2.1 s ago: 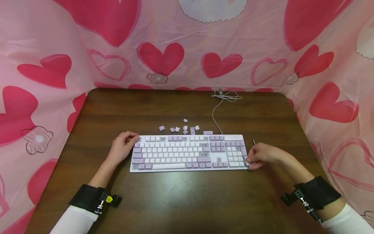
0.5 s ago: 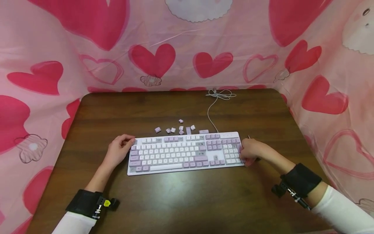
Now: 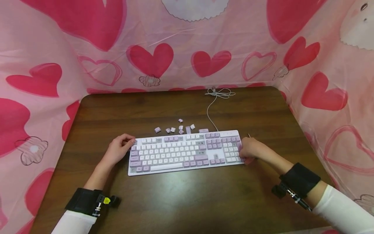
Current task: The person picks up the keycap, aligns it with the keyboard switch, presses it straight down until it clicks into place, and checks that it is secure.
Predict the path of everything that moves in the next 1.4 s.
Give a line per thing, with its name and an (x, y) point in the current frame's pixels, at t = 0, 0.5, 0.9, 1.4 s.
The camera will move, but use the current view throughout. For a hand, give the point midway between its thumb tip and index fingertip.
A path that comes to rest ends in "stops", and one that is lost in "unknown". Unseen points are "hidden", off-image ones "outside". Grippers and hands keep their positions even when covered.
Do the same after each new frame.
right hand: (244, 157) (244, 158) (225, 144) (193, 129)

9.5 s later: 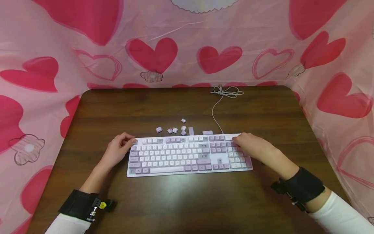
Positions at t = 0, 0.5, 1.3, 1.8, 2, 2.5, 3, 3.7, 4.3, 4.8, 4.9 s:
right hand: (238, 150) (239, 151) (239, 153) (239, 153) (239, 152) (238, 150) (216, 136) (183, 130) (172, 130) (175, 129) (175, 130)

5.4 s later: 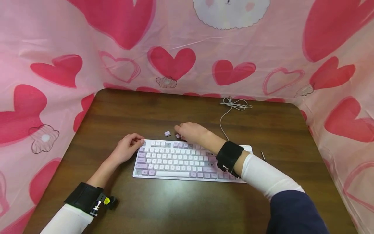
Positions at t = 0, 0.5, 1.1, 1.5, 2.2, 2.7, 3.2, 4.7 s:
small white keycap: (182, 135) (182, 135) (170, 138) (167, 143) (166, 143) hidden hidden (168, 144)
right hand: (179, 136) (180, 136) (168, 140) (166, 145) (166, 146) (167, 147) (165, 145) (198, 140)

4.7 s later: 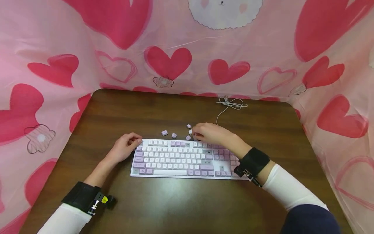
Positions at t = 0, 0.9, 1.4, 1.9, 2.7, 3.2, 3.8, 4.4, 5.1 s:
small white keycap: (191, 131) (191, 132) (207, 140) (209, 143) (208, 144) (208, 144) (208, 144) hidden hidden
right hand: (194, 138) (189, 134) (207, 142) (210, 146) (208, 146) (208, 147) (208, 146) (185, 138) (186, 138)

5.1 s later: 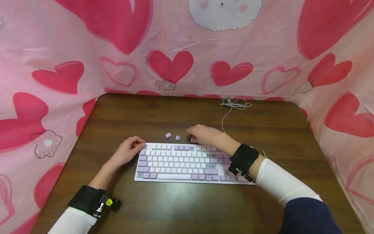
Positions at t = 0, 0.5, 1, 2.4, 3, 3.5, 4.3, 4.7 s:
small lilac keycap: (192, 139) (191, 143) (191, 146) stops
wide lilac keycap: hidden hidden hidden hidden (216, 142) (216, 141) (215, 159) (212, 165)
right hand: (189, 141) (191, 147) (191, 149) (193, 149) (216, 141) (217, 143) (215, 161) (213, 169)

